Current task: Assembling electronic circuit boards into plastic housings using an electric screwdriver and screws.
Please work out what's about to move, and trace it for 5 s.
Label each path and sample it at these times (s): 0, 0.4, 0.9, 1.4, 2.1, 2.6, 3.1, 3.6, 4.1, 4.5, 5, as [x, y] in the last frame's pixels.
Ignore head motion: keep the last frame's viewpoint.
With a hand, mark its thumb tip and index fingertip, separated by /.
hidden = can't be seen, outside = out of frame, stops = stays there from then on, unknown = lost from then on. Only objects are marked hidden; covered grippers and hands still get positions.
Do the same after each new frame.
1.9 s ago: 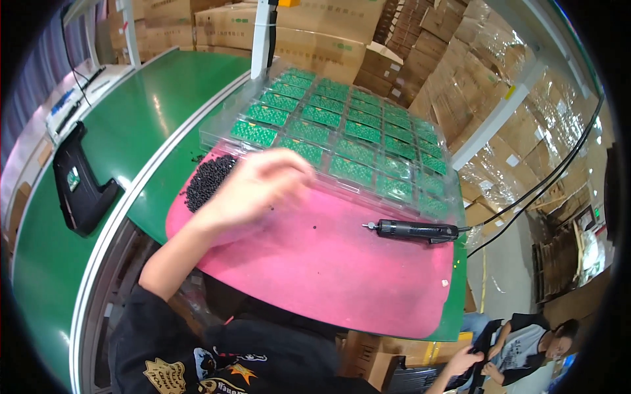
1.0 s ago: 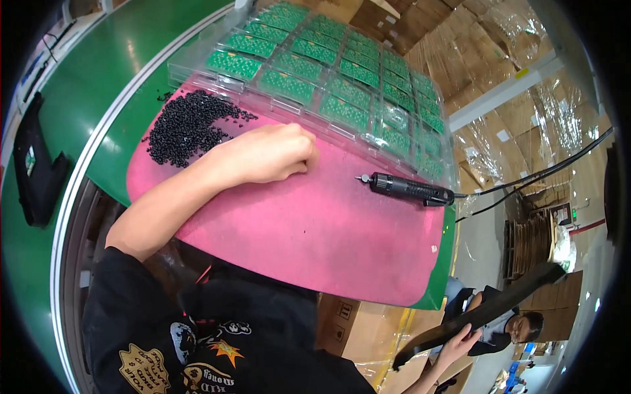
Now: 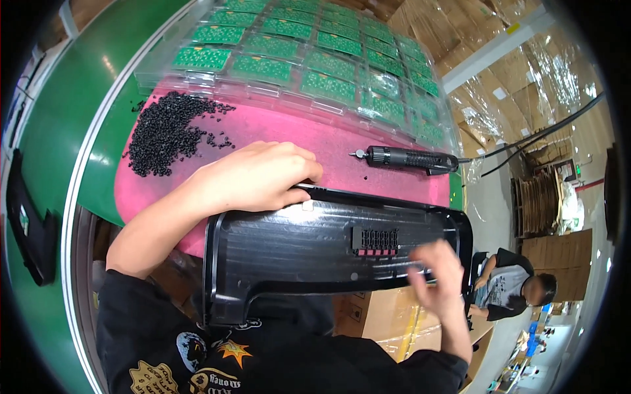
black plastic housing: [335, 246] [333, 247] [329, 238] [322, 230] [307, 230] stops
green circuit board: [338, 43] [338, 43] [338, 43] [337, 46] [417, 176] [367, 228] [368, 224] [357, 222] stops
black electric screwdriver: [409, 160] [409, 160] [409, 160] [409, 160] [409, 160] [409, 160] [409, 160] [409, 160] [419, 140] [446, 164] [430, 214]
left hand: [305, 199]/[305, 183] [308, 201]/[306, 181] [296, 184]/[295, 165] [299, 180]/[292, 161] [351, 195]/[368, 134] [325, 240]/[340, 205] [325, 237]/[342, 201] [230, 125]/[230, 113] [221, 139]/[227, 128] [262, 131]/[270, 121] [319, 201]/[326, 189]
right hand: [403, 268]/[410, 256] [374, 184]/[372, 177] [357, 135]/[360, 123] [345, 56]/[339, 23] [433, 193]/[448, 140] [379, 248]/[390, 216] [380, 244]/[392, 211] [457, 197]/[468, 173] [466, 130]/[477, 123] [505, 148]/[472, 117] [548, 248]/[525, 182]

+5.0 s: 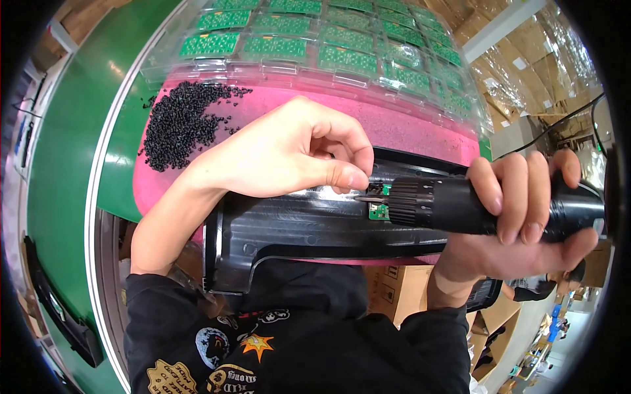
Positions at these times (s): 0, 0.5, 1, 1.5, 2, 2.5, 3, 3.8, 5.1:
black plastic housing: [330, 215] [330, 215] [330, 215] [330, 215] [330, 215] [342, 202] [342, 204] [357, 215] [357, 215]
black electric screwdriver: [488, 207] [465, 199] [458, 223] [448, 245] [471, 240] [523, 218] [523, 197] [513, 178] [516, 209]
left hand: [353, 185]/[360, 171] [347, 187]/[347, 170] [343, 191]/[345, 178] [351, 192]/[357, 181] [343, 199]/[348, 184] [231, 241]/[241, 221] [223, 243]/[229, 239] [351, 195]/[373, 183] [388, 192]/[415, 174]
right hand: [590, 243]/[574, 168] [563, 295]/[563, 191] [558, 324]/[567, 223] [542, 339]/[556, 222] [538, 339]/[552, 210] [569, 227]/[542, 169] [538, 176]/[510, 150] [526, 169]/[494, 145] [583, 248]/[566, 196]

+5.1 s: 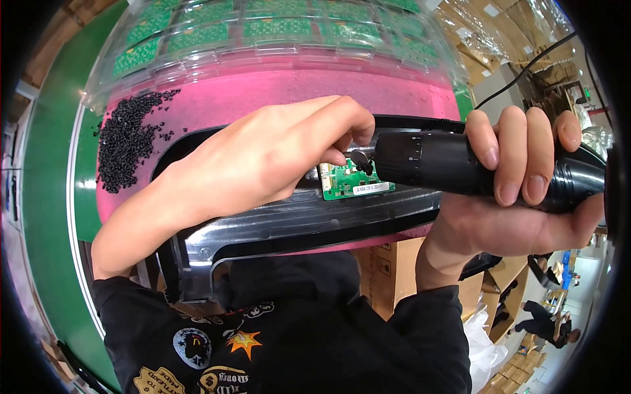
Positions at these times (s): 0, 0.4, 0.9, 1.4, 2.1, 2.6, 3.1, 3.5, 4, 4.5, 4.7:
black electric screwdriver: [488, 167] [473, 146] [462, 137] [466, 132] [451, 127] [448, 97] [506, 160] [496, 173] [476, 208] [449, 196] [429, 194]
left hand: [331, 164]/[356, 136] [334, 155]/[345, 123] [321, 149]/[332, 125] [314, 98]/[319, 90] [319, 104]/[312, 93] [315, 125]/[314, 105] [321, 155]/[323, 140] [337, 183]/[343, 140] [331, 151]/[329, 143] [340, 125]/[317, 122] [338, 137]/[333, 128]
right hand: [601, 215]/[572, 139] [603, 212]/[565, 110] [592, 182]/[551, 88] [565, 124]/[469, 64] [532, 124]/[423, 74] [454, 114]/[376, 76] [598, 231]/[563, 119] [603, 227]/[569, 137] [579, 284]/[542, 162] [509, 269]/[432, 158] [454, 262]/[391, 152]

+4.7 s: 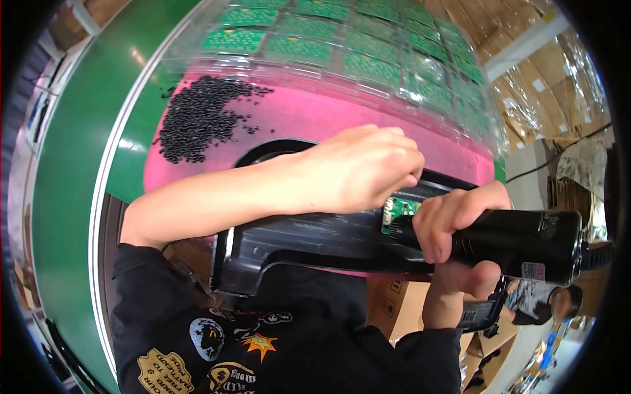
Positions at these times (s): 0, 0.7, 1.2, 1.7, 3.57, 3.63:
black plastic housing: [350, 222] [350, 222] [350, 222] [350, 222] [146, 50] [95, 65]
green circuit board: [401, 214] [401, 214] [401, 214] [401, 214] [126, 80] [83, 79]
black electric screwdriver: [488, 239] [518, 267] [525, 242] [522, 237] [509, 198] [509, 198]
left hand: [409, 183]/[405, 174] [402, 217]/[408, 205] [373, 340]/[437, 307] outside/[194, 393] [101, 270]/[105, 232] [95, 271]/[97, 230]
right hand: [501, 277]/[464, 208] [562, 325]/[559, 254] [557, 245]/[529, 207] [554, 242]/[524, 205] unknown

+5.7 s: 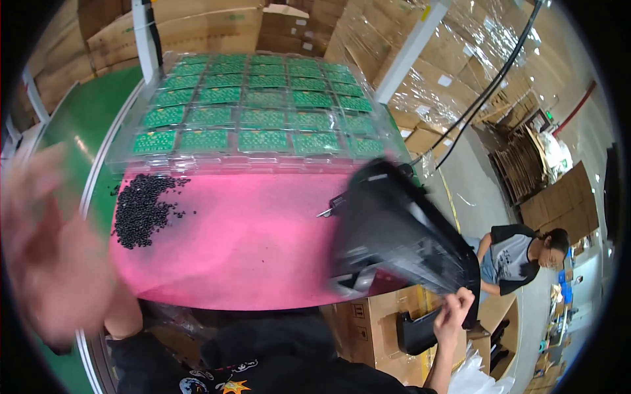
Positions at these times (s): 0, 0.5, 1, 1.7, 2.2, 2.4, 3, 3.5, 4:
black plastic housing: [399, 236] [288, 266] [288, 265] [293, 269] stops
green circuit board: [312, 99] [312, 99] [313, 96] [318, 207] [316, 258] stops
black electric screwdriver: [340, 202] [340, 202] [340, 202] [340, 202] [340, 202] [340, 202] [340, 202] [340, 202] [348, 170]
left hand: [44, 290]/[25, 222] [231, 238]/[233, 221] [235, 238]/[243, 222] [273, 237]/[284, 187] [288, 276]/[294, 243] [288, 277]/[295, 245] [293, 275]/[299, 242] [181, 215]/[181, 201] [181, 214]/[187, 207]
right hand: [446, 304]/[447, 295] [340, 188]/[334, 152] [331, 108]/[312, 78] [325, 241]/[355, 163] [346, 274]/[342, 240] [346, 271]/[343, 238] [352, 272]/[348, 238] [418, 190]/[423, 163] [364, 162]/[375, 139]

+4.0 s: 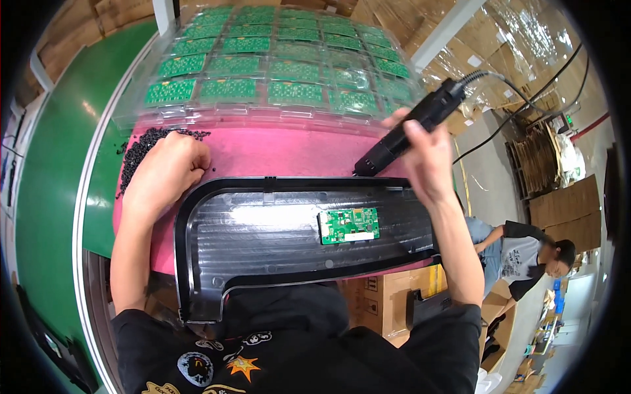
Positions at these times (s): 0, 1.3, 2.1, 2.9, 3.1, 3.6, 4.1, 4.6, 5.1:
black electric screwdriver: [411, 128] [478, 238] [462, 237] [460, 184] [458, 177] [467, 237] [455, 227] [430, 191] [416, 167]
left hand: [194, 171]/[200, 164] [353, 226]/[363, 205] [339, 220]/[354, 210] [308, 240]/[318, 225] [306, 239]/[320, 227] [341, 233]/[342, 220] [332, 212]/[336, 204] [323, 175]/[313, 174] [311, 184]/[314, 174]
right hand: [408, 123]/[417, 102] [549, 268]/[538, 217] [532, 272]/[523, 207] [469, 179]/[440, 162] [453, 173]/[425, 155] [535, 265]/[523, 213] [524, 273]/[505, 199] [453, 191]/[405, 161] [383, 174]/[363, 154]

